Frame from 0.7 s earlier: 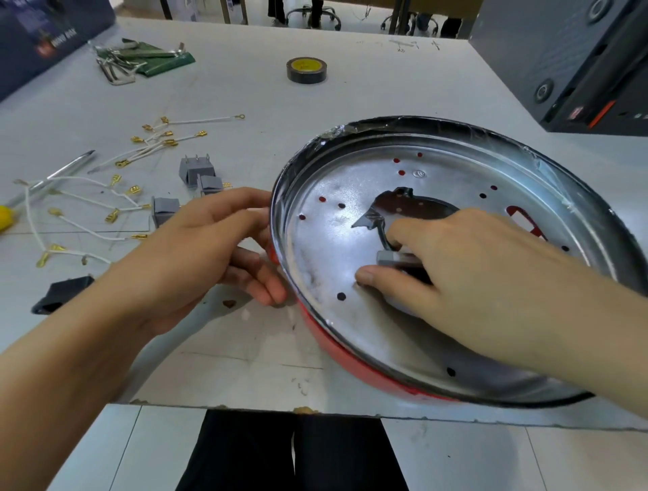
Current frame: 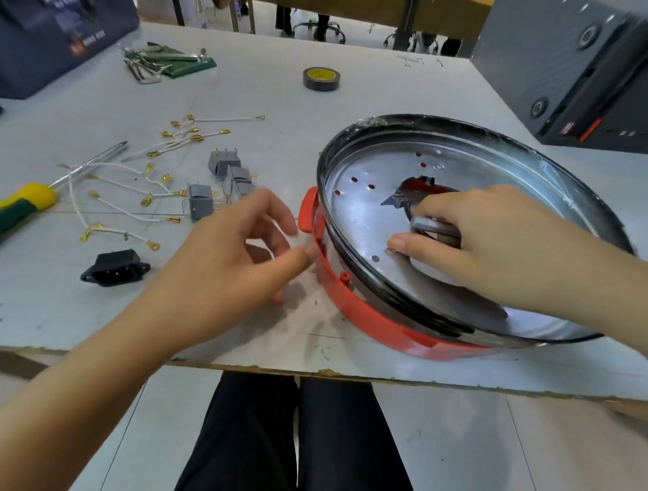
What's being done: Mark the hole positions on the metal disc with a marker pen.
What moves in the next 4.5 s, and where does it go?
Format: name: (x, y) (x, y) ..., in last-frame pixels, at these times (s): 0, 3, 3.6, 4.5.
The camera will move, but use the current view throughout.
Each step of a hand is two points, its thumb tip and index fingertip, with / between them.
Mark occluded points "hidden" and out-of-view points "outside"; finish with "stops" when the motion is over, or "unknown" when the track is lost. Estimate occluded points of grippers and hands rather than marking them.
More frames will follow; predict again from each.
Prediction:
gray marker pen: (435, 229) (398, 242) (431, 228) (430, 221)
left hand: (327, 246)/(304, 229) (326, 218)/(310, 258) (337, 211)/(320, 246) (331, 201)/(336, 186)
right hand: (391, 238)/(427, 251) (383, 245)/(425, 253) (398, 228)/(444, 248) (405, 228)/(414, 241)

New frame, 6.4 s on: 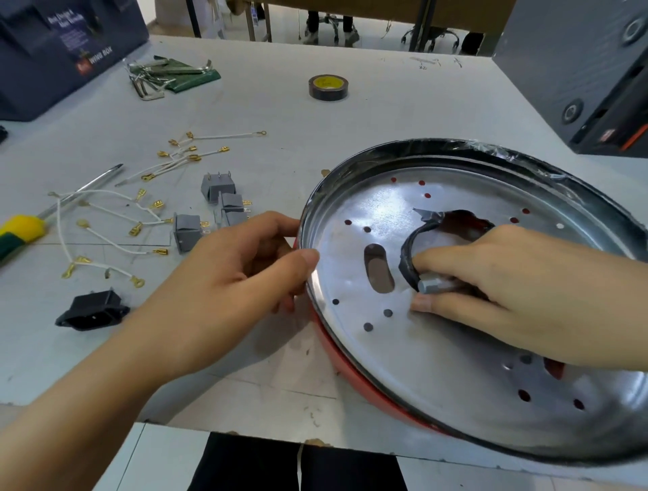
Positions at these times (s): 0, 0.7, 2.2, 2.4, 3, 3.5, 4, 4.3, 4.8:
perforated metal disc with black rim: (478, 286) (464, 283) (460, 271) (460, 260) (409, 244) (407, 242) (404, 236) (409, 249) (409, 254)
gray marker pen: (439, 284) (426, 279) (531, 179) (582, 171) (540, 171) (547, 173) stops
left hand: (320, 258)/(333, 249) (300, 219)/(314, 245) (304, 220)/(319, 232) (308, 231)/(320, 246) (268, 212)/(263, 250) (267, 211)/(284, 237) (485, 420)/(455, 344) (415, 416)/(468, 322) (453, 462)/(486, 356)
right hand: (425, 309)/(414, 299) (398, 298)/(434, 299) (489, 194)/(505, 169) (534, 190)/(565, 173) (514, 193)/(561, 207) (512, 195)/(556, 207) (515, 195)/(567, 203) (515, 194)/(565, 203) (517, 196)/(544, 210)

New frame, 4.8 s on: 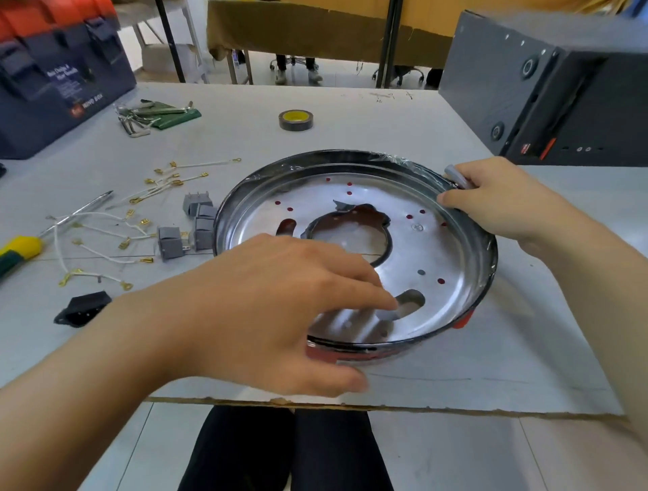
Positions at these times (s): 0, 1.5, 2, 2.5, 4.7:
right hand: (443, 196)/(462, 205) (424, 185)/(439, 195) (437, 189)/(437, 191) (443, 192)/(444, 189) unknown

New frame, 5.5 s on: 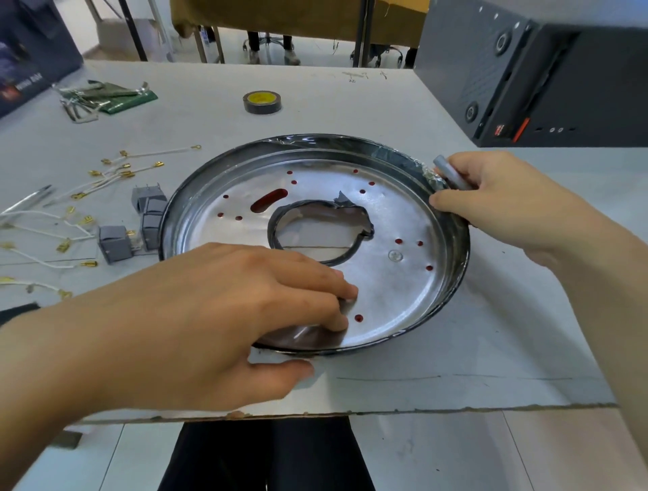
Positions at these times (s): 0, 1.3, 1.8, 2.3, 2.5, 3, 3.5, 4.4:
perforated metal disc with black rim: hidden (305, 239) (310, 242) (309, 241) (311, 241) (323, 245) (324, 242) (314, 239)
gray marker pen: hidden (437, 177) (442, 175) (444, 171) (434, 138) (318, 129) (304, 137) (286, 142)

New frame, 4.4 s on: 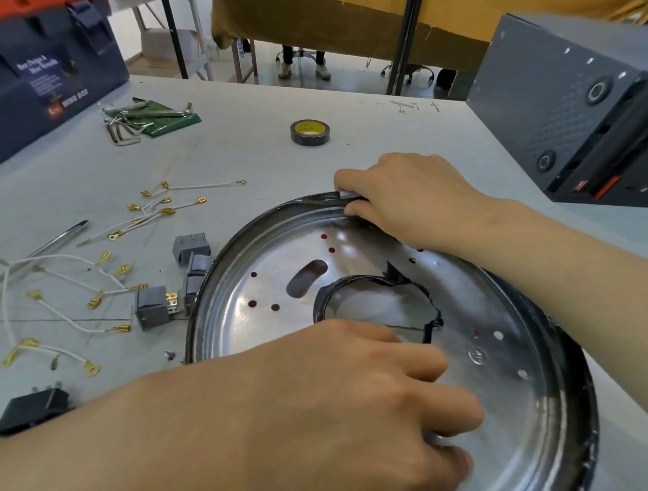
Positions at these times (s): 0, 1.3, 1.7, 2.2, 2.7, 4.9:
perforated metal disc with black rim: (388, 328) (403, 326) (420, 310) (390, 325) (384, 323) (374, 324)
gray marker pen: (349, 194) (360, 176) (398, 146) (356, 176) (349, 178) (353, 186)
left hand: (434, 431)/(431, 451) (436, 447)/(432, 472) (434, 437)/(442, 447) (427, 435)/(418, 454) (419, 432)/(410, 451) unknown
right hand: (345, 193)/(350, 185) (349, 189)/(357, 186) (379, 163)/(403, 165) (342, 185)/(345, 184) (337, 184)/(337, 179) (355, 189)/(351, 187)

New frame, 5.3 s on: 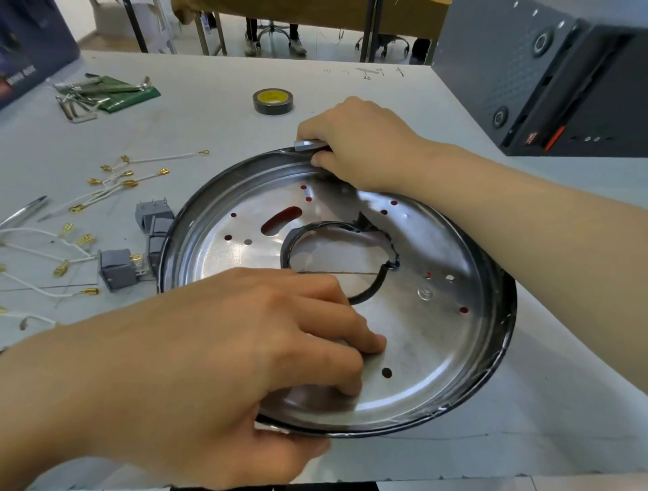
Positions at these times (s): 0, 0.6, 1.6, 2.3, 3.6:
perforated metal disc with black rim: (339, 279) (345, 243) (325, 53) (423, 102) (372, 171)
red plastic ring base: (355, 215) (355, 215) (355, 215) (352, 272) (347, 288)
gray marker pen: (311, 146) (375, 91) (495, 110) hidden (535, 180)
left hand: outside/(364, 437) (339, 396)/(356, 345) (163, 134)/(140, 20) (207, 266)/(227, 267) (161, 97)/(216, 152)
right hand: (314, 146)/(311, 146) (339, 105)/(338, 113) (417, 118)/(445, 43) (473, 177)/(533, 154) (465, 193)/(517, 168)

